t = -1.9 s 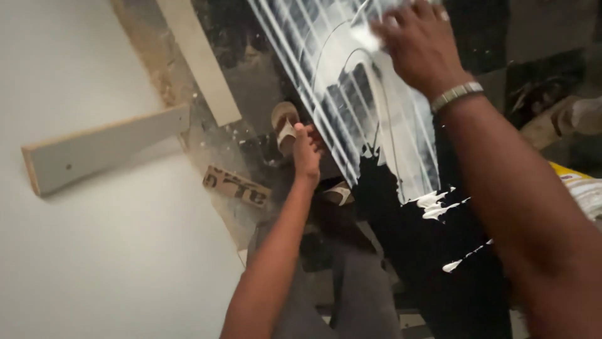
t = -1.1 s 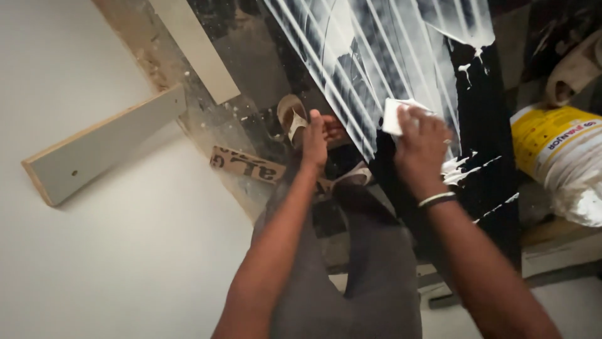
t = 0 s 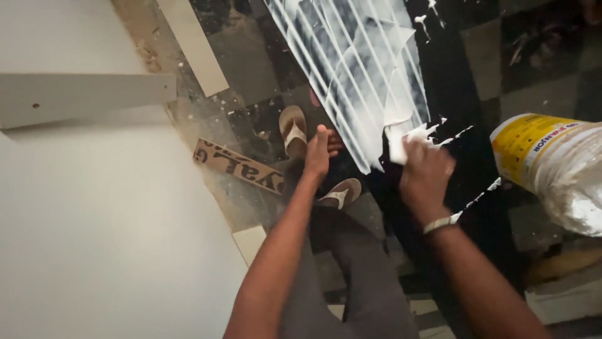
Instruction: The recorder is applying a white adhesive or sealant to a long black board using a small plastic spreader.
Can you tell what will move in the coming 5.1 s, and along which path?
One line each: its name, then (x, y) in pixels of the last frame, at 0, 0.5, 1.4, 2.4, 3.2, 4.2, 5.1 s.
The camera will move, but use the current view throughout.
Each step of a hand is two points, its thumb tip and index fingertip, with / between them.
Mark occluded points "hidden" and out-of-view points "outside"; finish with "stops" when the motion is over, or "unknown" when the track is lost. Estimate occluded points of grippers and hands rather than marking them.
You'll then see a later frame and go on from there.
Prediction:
small white plastic spreader: (402, 143) (394, 169) outside (384, 42) (398, 75) (450, 200) (407, 106)
left hand: (319, 129)/(336, 133) (331, 144)/(350, 145) (339, 162)/(354, 171) (346, 186)/(356, 193) (388, 214)/(383, 215) (401, 221)/(396, 219) (407, 231)/(402, 224)
right hand: (413, 161)/(405, 141) (412, 169)/(394, 161) outside (421, 45)/(408, 44) (421, 71)/(405, 71) (458, 208)/(442, 195) (420, 128)/(405, 112)

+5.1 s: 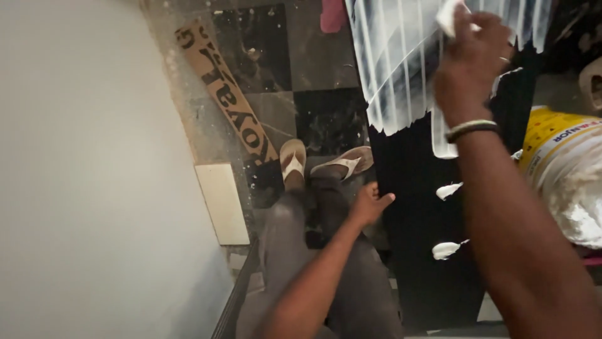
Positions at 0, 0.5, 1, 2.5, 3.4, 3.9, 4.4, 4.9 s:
small white plastic spreader: (451, 17) (427, 68) (364, 171) (514, 79) (472, 50) (475, 135) (522, 175) (526, 127)
left hand: (393, 196)/(388, 188) (394, 205)/(390, 199) (387, 214)/(385, 199) (380, 204)/(382, 191) (328, 113)/(356, 125) (339, 131)/(370, 147) (334, 148)/(367, 158) (344, 161)/(365, 164)
right hand: (456, 56)/(446, 24) (443, 95)/(434, 69) (383, 181)/(365, 161) (520, 81)/(506, 88) (479, 66)/(460, 62) (472, 149)/(458, 139) (521, 185)/(504, 172) (523, 138)/(512, 134)

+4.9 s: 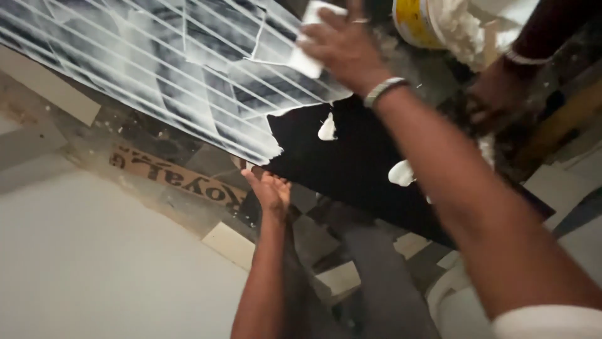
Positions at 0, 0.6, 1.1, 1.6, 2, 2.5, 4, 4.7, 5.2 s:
small white plastic spreader: (313, 40) (451, 215) (366, 106) (251, 107) (247, 174) (256, 78) (271, 63) (330, 122) (341, 110)
left hand: (242, 176)/(276, 160) (213, 169)/(251, 150) (213, 166)/(257, 146) (242, 184)/(283, 165) (293, 206)/(320, 183) (372, 199)/(368, 203) (274, 186)/(306, 172) (297, 196)/(326, 185) (318, 206)/(343, 196)
right hand: (321, 49)/(312, 55) (446, 217)/(457, 212) (356, 120)/(370, 110) (270, 118)/(252, 102) (262, 180)/(241, 167) (279, 96)/(254, 84) (301, 58)/(301, 51) (337, 123)/(330, 133) (349, 102)/(343, 109)

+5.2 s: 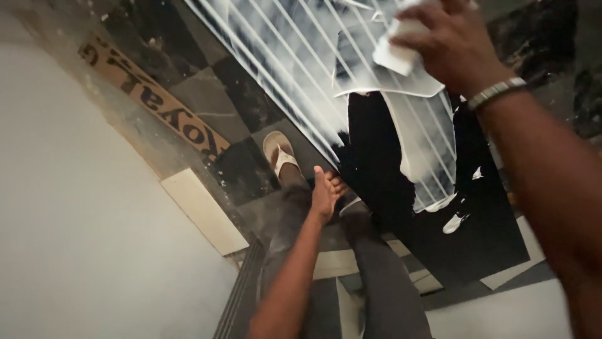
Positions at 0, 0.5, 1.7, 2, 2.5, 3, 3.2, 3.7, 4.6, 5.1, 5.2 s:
small white plastic spreader: (399, 45) (498, 92) (367, 89) (363, 208) (385, 135) (419, 137) (403, 137) (435, 179) (448, 169) (442, 237) (457, 215)
left hand: (315, 168)/(344, 167) (329, 188)/(356, 187) (292, 148)/(337, 151) (289, 136)/(341, 151) (294, 146)/(337, 150) (318, 170)/(351, 175) (319, 173)/(350, 176) (337, 186)/(358, 181) (345, 188)/(364, 193) (353, 203)/(371, 204) (356, 206)/(377, 208)
right hand: (414, 37)/(402, 44) (523, 86)/(504, 88) (381, 106)/(379, 94) (372, 217)/(361, 199) (398, 151)/(391, 127) (434, 156)/(428, 135) (416, 157)/(410, 135) (441, 200)/(436, 181) (458, 184)/(460, 167) (445, 252)/(442, 234) (459, 228)/(459, 212)

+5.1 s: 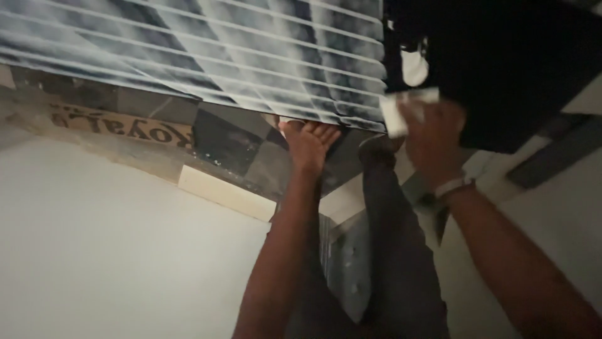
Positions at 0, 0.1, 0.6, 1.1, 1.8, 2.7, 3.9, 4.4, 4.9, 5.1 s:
small white plastic spreader: (403, 110) (406, 69) (426, 123) (440, 56) outside outside hidden hidden hidden hidden
left hand: (281, 128)/(322, 115) (290, 129)/(333, 115) (300, 141)/(338, 123) (311, 135)/(351, 116) (308, 127)/(338, 101) (320, 265)/(319, 248) unknown
right hand: (417, 128)/(399, 106) (422, 84)/(404, 62) (441, 126)/(420, 118) (474, 63)/(430, 59) outside outside unknown

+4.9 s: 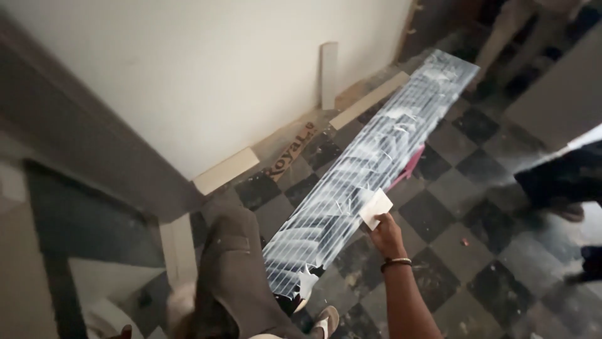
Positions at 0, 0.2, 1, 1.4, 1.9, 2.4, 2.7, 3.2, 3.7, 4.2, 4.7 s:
small white plastic spreader: (375, 208) (374, 207) (304, 231) (317, 254) (341, 225) (263, 302) outside (270, 322) (287, 301) (308, 278) (322, 259)
right hand: (373, 220)/(373, 214) (365, 227)/(375, 219) (302, 248)/(306, 238) (321, 268)/(319, 257) (345, 235)/(347, 228) (266, 313)/(266, 301) outside/(235, 338) (277, 327)/(267, 321) (293, 309)/(284, 302) (316, 289)/(307, 282) (329, 270)/(321, 262)

